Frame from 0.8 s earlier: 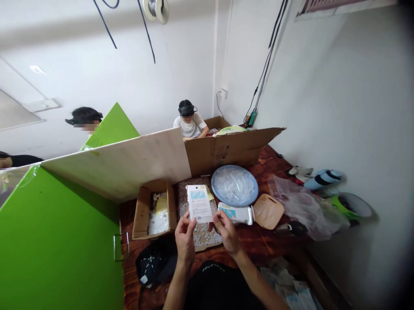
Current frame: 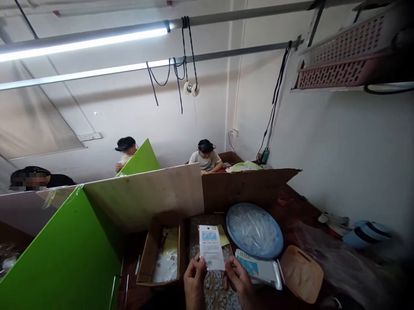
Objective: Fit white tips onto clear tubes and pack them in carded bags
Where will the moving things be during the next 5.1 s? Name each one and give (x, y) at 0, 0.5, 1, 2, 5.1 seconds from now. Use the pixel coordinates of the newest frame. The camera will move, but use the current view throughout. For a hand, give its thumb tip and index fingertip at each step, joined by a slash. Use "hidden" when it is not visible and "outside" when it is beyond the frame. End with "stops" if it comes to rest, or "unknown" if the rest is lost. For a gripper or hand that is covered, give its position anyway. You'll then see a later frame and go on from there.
carded bag with blue and white label: (211, 247) (213, 247) (212, 244) (220, 273) hidden
left hand: (204, 261)/(203, 275) (206, 261)/(205, 276) (205, 263)/(204, 280) (203, 271)/(206, 278) (169, 297)/(168, 293)
right hand: (226, 263)/(225, 273) (228, 263)/(229, 274) (226, 264)/(229, 276) (229, 269)/(229, 289) unknown

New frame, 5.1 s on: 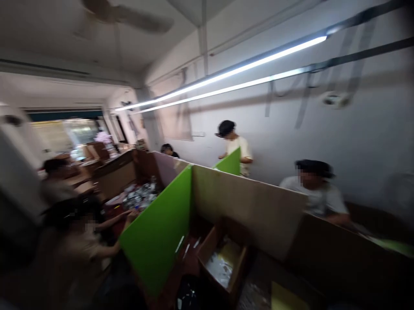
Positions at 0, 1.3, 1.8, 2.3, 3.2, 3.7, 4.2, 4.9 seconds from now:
left hand: (228, 290)/(227, 287) outside unknown

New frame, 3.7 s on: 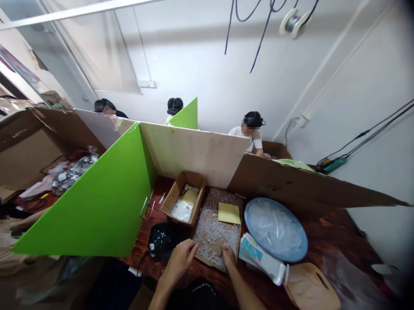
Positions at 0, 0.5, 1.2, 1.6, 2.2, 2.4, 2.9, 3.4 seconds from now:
small white tip: hidden hidden (207, 247) (211, 240) (211, 253) (205, 260) (196, 252) (211, 249)
clear plastic tube: hidden hidden hidden hidden hidden hidden (260, 228) (243, 252)
left hand: (198, 244)/(200, 252) (204, 246)/(205, 251) (213, 246)/(211, 244) (211, 238)/(210, 240) (217, 252)/(213, 253) (209, 260)/(205, 261) (199, 251)/(196, 252) (212, 246)/(210, 249)
right hand: (219, 244)/(220, 246) (220, 241)/(220, 242) (210, 237)/(207, 246) (212, 241)/(210, 242) (266, 231)/(267, 232) (259, 228)/(261, 230) (254, 225)/(257, 227) (237, 241)/(236, 244)

